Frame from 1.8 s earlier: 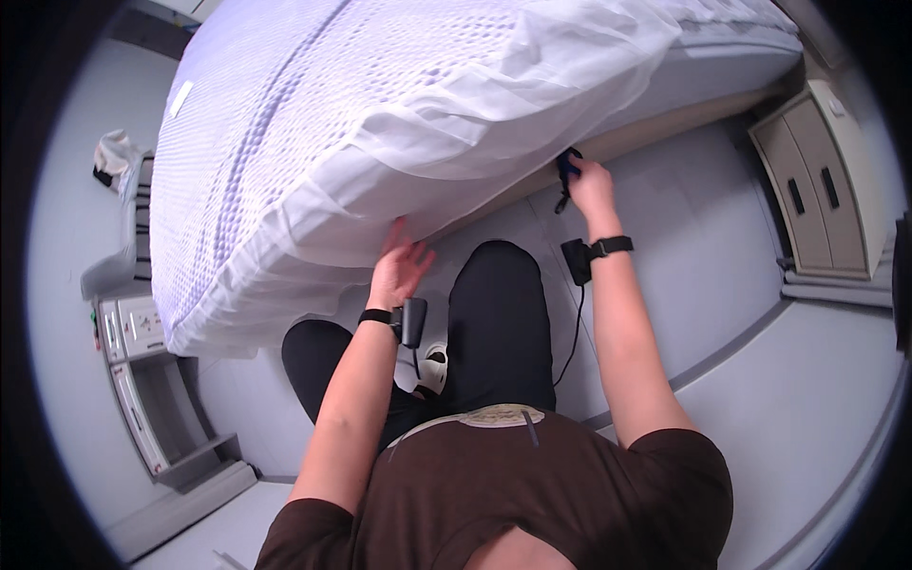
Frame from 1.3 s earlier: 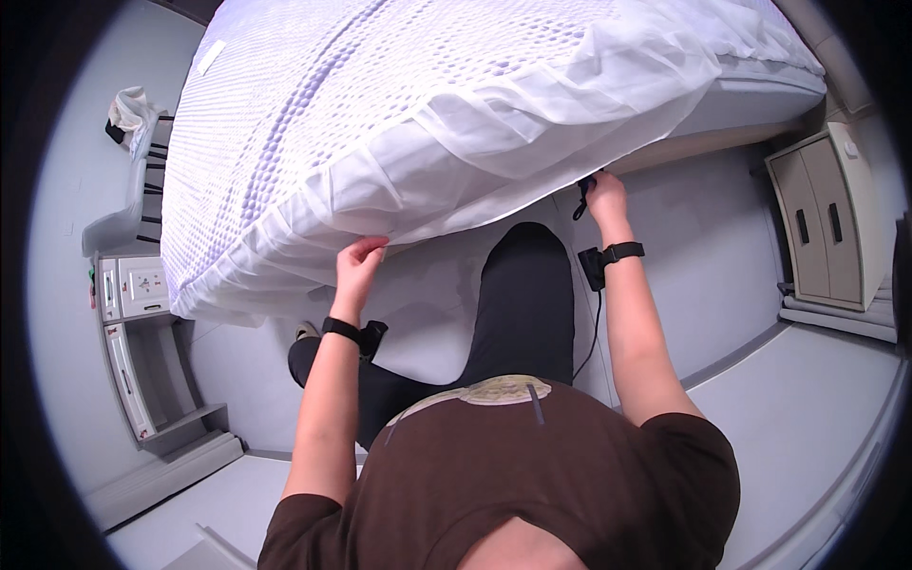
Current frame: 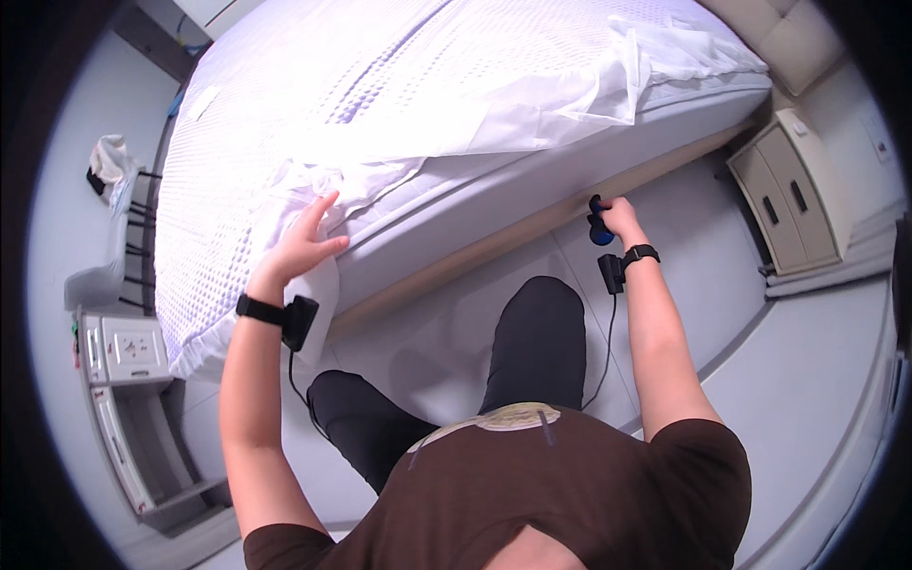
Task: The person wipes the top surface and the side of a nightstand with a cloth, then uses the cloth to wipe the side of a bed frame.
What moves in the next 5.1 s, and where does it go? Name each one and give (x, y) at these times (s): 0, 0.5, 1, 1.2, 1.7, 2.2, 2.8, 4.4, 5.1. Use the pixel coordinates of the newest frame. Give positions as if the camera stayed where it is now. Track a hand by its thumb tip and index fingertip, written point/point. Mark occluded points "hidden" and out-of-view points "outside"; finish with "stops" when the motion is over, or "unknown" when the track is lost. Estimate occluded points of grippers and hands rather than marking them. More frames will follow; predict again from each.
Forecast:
blue and black cleaning cloth: (598, 224) (638, 306) (591, 257) (561, 241) (570, 206) (426, 283) (535, 226) (475, 268) (443, 283)
lavender bed cover with white skirt: (399, 121) (318, 157) (306, 174) (312, 176) (327, 162) (331, 162) (357, 142) (331, 170) (326, 175)
left hand: (343, 240)/(338, 197) (325, 262)/(348, 216) (313, 260)/(342, 208) (303, 265)/(332, 218) (288, 267)/(321, 214) (290, 262)/(321, 210) (292, 266)/(321, 216) (294, 259)/(327, 212) (296, 260)/(330, 210)
right hand: (600, 213)/(599, 203) (642, 300)/(655, 279) (599, 250)/(597, 229) (571, 237)/(574, 219) (576, 211)/(589, 191) (435, 303)/(416, 285) (533, 234)/(549, 219) (467, 271)/(491, 256) (444, 284)/(464, 272)

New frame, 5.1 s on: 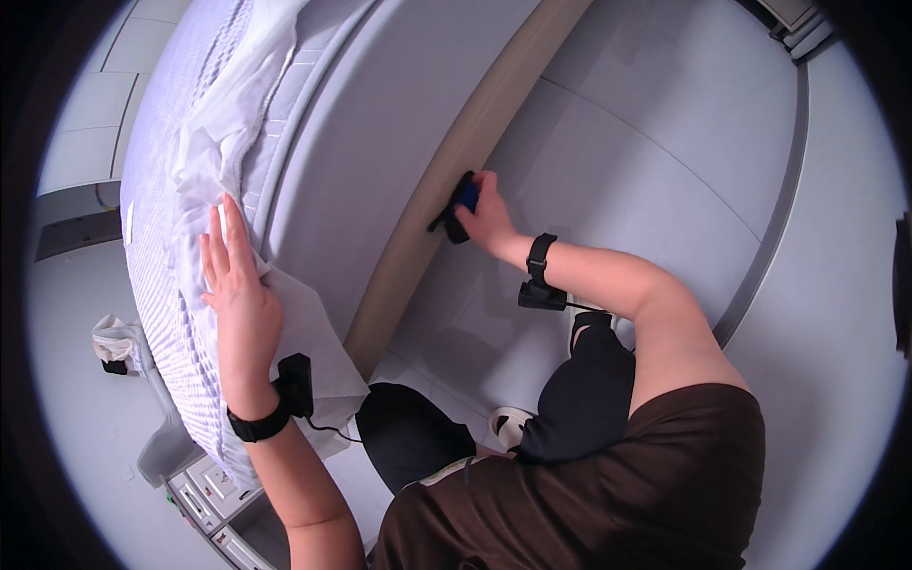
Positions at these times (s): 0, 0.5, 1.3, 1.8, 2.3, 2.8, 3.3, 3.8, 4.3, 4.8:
blue and black cleaning cloth: (460, 204) (458, 214) (467, 169) (484, 149) (508, 126) (581, 21) (559, 37) (463, 200) (596, 39) (540, 93)
lavender bed cover with white skirt: (200, 164) (203, 156) (202, 152) (206, 155) (207, 146) (209, 138) (211, 140) (200, 148) (206, 149) (201, 158)
right hand: (461, 203)/(477, 175) (460, 211)/(475, 186) (467, 172)/(481, 142) (486, 155)/(505, 120) (506, 130)/(524, 104) (591, 19)/(603, 12) (554, 45)/(564, 19) (476, 202)/(480, 165) (592, 38)/(595, 34) (534, 93)/(541, 86)

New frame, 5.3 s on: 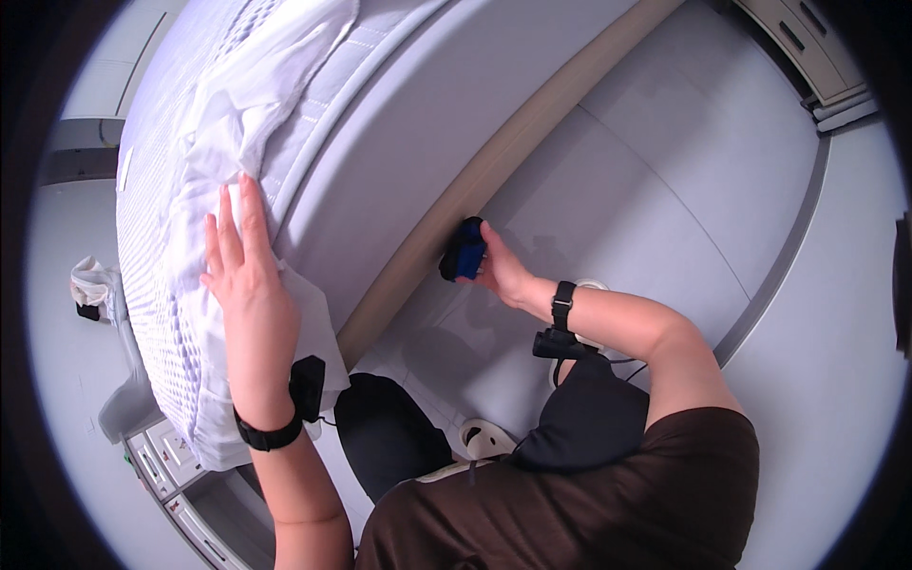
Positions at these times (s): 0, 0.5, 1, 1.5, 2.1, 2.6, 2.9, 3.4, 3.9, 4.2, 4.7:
blue and black cleaning cloth: (465, 249) (502, 168) (390, 295) (524, 171) (493, 194) (495, 190) (467, 243) (521, 177) (533, 170) (533, 167) (595, 267)
lavender bed cover with white skirt: (200, 150) (187, 190) (194, 181) (194, 183) (189, 178) (190, 170) (198, 162) (211, 148) (269, 41) (259, 5) (267, 46)
right hand: (483, 223)/(466, 229) (491, 185)/(500, 152) (409, 321)/(387, 320) (512, 186)/(519, 162) (485, 201)/(500, 182) (487, 195)/(504, 177) (464, 237)/(474, 222) (512, 170)/(526, 162) (530, 166)/(534, 155) (543, 164)/(545, 154) (593, 274)/(590, 255)

